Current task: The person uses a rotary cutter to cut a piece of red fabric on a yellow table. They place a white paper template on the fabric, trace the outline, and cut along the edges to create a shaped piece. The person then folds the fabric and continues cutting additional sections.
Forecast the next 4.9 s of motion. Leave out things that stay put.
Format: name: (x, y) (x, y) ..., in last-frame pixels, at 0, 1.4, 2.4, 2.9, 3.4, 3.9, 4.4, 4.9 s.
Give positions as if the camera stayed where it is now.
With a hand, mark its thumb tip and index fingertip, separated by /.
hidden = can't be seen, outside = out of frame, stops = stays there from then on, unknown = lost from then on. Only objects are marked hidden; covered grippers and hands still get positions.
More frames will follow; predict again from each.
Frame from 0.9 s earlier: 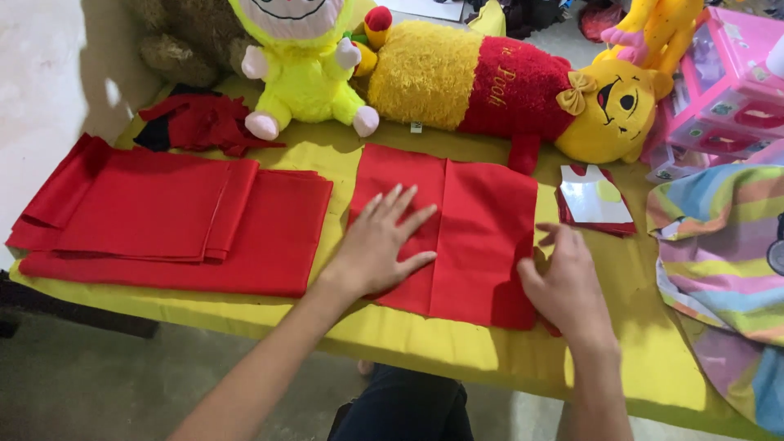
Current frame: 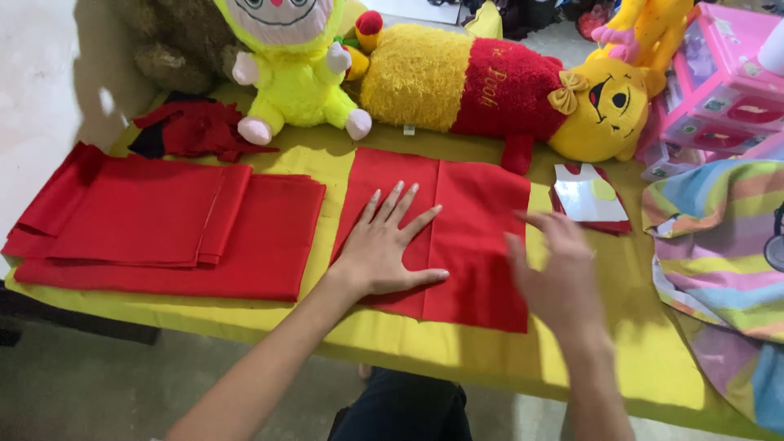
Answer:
white paper template: (588, 196) (589, 188) (556, 166) (487, 240) (493, 289) (501, 296) (504, 294) (494, 295)
yellow tailor's chalk: (603, 190) hidden (561, 185) (577, 192) (524, 246) (524, 246) (530, 240) (501, 311)
left hand: (444, 278)/(430, 208) (570, 224)/(556, 209) (539, 160)/(538, 166) (473, 253)/(468, 199) (479, 334)/(485, 295) (481, 331)/(487, 299) (480, 323)/(489, 295) (454, 281)/(437, 226)
right hand: (513, 240)/(522, 213) (575, 200)/(602, 188) (550, 192)/(564, 190) (601, 185)/(584, 195) (543, 231)/(528, 244) (542, 233)/(528, 241) (547, 228)/(533, 239) (508, 303)/(509, 286)

